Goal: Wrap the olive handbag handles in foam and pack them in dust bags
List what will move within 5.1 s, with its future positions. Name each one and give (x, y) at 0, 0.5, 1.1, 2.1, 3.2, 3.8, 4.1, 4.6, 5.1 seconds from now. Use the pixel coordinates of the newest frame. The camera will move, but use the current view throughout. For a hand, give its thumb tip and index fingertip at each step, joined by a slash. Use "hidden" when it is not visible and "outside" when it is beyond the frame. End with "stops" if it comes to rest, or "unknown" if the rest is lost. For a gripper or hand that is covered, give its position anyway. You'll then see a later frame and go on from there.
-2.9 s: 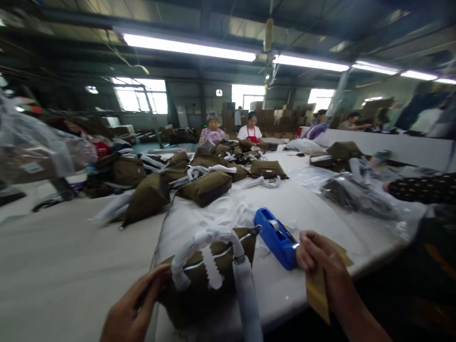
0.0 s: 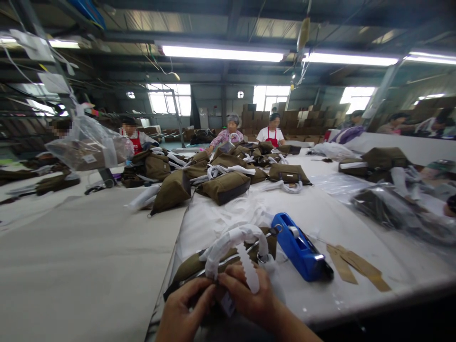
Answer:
olive handbag with foam-wrapped handles: (219, 271) (218, 273) (221, 271) (220, 271) (224, 277) (228, 282) (224, 271) (221, 261) (222, 262)
brown cardboard hang tag: (225, 300) (220, 297) (228, 298) (223, 299) (228, 300) (228, 300) (202, 269) (201, 253) (201, 253)
left hand: (216, 289)/(218, 292) (209, 285)/(211, 277) (212, 287)/(218, 281) (209, 280)/(217, 281) (188, 290)/(185, 273) (194, 259)/(192, 257) (198, 254)/(195, 233) (231, 266)/(234, 247) (228, 262)/(233, 249)
right hand: (225, 284)/(213, 283) (225, 278)/(221, 279) (226, 276)/(224, 277) (224, 278)/(220, 280) (255, 280)/(251, 280) (262, 236)/(263, 224) (244, 238)/(238, 223) (239, 259)/(232, 241) (234, 255)/(230, 239)

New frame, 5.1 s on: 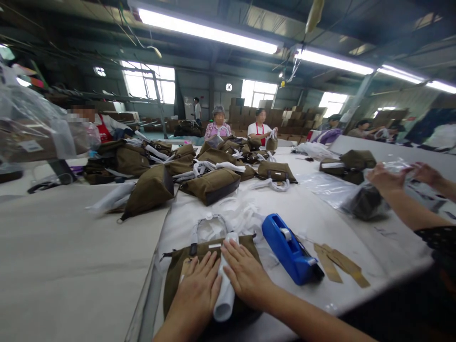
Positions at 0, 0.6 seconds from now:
left hand: (219, 277)/(224, 259) (174, 278)/(159, 269)
right hand: (226, 267)/(220, 248) (260, 263)/(257, 244)

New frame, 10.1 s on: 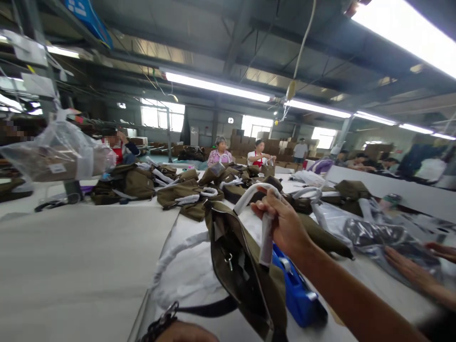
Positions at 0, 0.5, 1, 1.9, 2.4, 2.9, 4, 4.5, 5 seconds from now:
olive zip handbag with black strap: (244, 271) (241, 330) (248, 328) outside outside outside outside outside outside
right hand: (268, 189)/(261, 189) (285, 279)/(277, 265) (318, 307)/(301, 294) (283, 297)/(269, 261) (281, 318)/(280, 273) (280, 301)/(267, 282) outside outside outside

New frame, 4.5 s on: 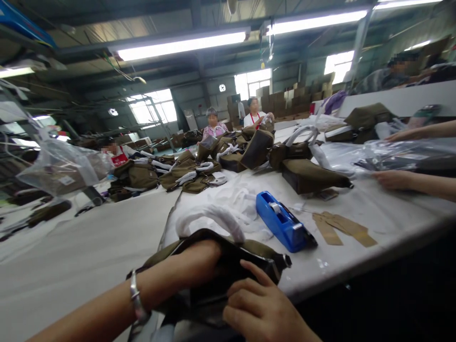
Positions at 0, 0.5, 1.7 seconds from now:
olive zip handbag with black strap: (212, 280) (216, 281) (197, 295)
right hand: (232, 307)/(227, 318) (232, 299)/(227, 311) (225, 309)/(211, 314)

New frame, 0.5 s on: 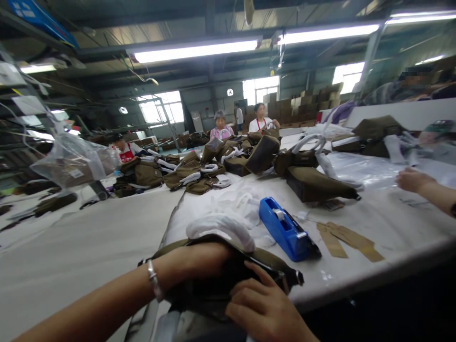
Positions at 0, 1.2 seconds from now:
olive zip handbag with black strap: (219, 283) (200, 296)
left hand: (229, 266)/(246, 263) outside/(207, 292)
right hand: (236, 303)/(230, 315) (228, 313)/(214, 316)

